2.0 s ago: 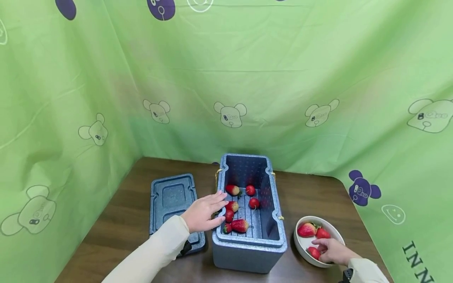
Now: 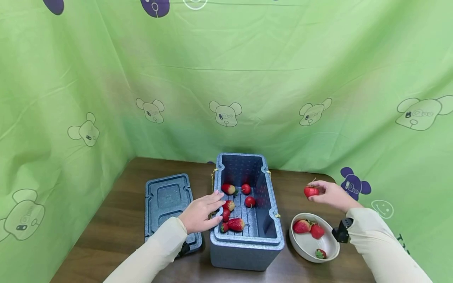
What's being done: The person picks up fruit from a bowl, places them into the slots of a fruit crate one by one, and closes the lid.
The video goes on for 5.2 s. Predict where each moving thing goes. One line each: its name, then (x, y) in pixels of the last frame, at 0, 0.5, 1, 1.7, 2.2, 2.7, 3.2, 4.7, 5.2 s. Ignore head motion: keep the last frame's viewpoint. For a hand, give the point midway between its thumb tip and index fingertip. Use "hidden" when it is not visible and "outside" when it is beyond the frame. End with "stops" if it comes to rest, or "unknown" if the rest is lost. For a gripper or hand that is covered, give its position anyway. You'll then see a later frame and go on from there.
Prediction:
round red strawberry: (311, 192) (298, 178) (270, 166) (245, 168) (231, 168) (231, 177) (230, 184) (239, 198) (239, 198)
right hand: (320, 194) (306, 178) (280, 167) (255, 169) (242, 170) (242, 178) (241, 185) (284, 164) (347, 193)

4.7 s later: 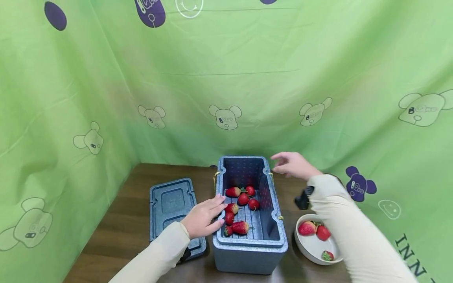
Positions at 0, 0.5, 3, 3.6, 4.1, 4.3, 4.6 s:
small leafy strawberry: (328, 255) (328, 255) hidden (295, 196) (288, 181) (280, 176) (269, 169)
right hand: (285, 165) (350, 193) (314, 235) (306, 197) (299, 181) (292, 176) (281, 169)

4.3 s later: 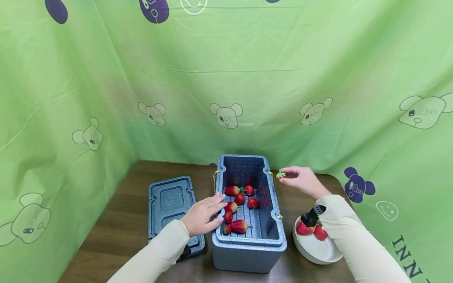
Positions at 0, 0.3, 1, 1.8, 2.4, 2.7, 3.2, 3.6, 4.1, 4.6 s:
small leafy strawberry: (281, 175) (270, 168) (246, 163) (235, 173) hidden hidden hidden hidden hidden hidden
right hand: (292, 176) (281, 169) (256, 164) (247, 172) (248, 171) (265, 166) (320, 202) unknown

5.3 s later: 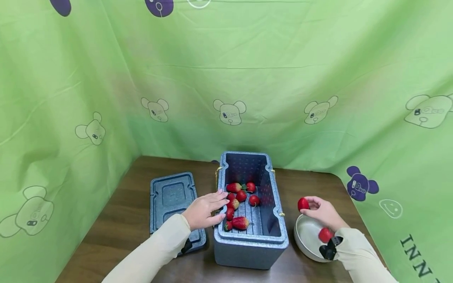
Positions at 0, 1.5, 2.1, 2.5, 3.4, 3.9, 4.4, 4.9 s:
large red strawberry with a pale top: (304, 205) (252, 155) (237, 163) (238, 205) stops
bright red strawberry: (325, 235) (325, 235) (325, 235) (325, 235) (325, 235) (320, 237) (316, 217) (312, 198)
right hand: (314, 207) (263, 155) (250, 162) (262, 162) (335, 218) (330, 237) unknown

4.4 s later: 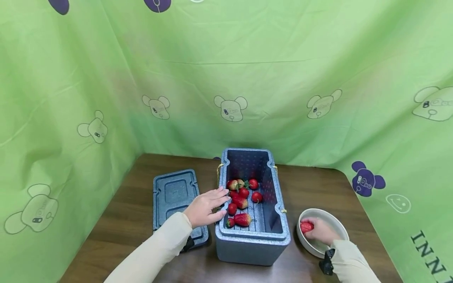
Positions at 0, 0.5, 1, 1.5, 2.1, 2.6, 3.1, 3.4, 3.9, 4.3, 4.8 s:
bright red strawberry: (318, 214) (313, 194) (299, 176) (288, 170) (279, 164) (266, 164) (251, 160) (247, 160) (235, 197) stops
left hand: (240, 204) (239, 205) (240, 205) (240, 205) (240, 205) (239, 205) (240, 204) (241, 203) (220, 198) (170, 203) (162, 227)

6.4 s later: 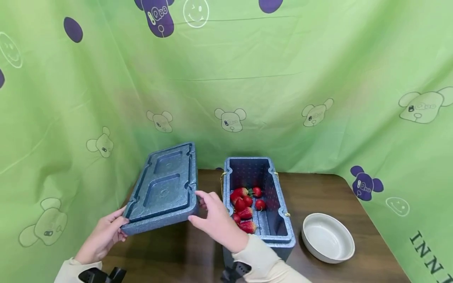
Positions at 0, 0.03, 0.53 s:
blue-gray foam crate lid: (164, 186) (166, 185) (206, 188)
left hand: (140, 213) (140, 212) (168, 200)
right hand: (204, 205) (205, 205) (264, 178)

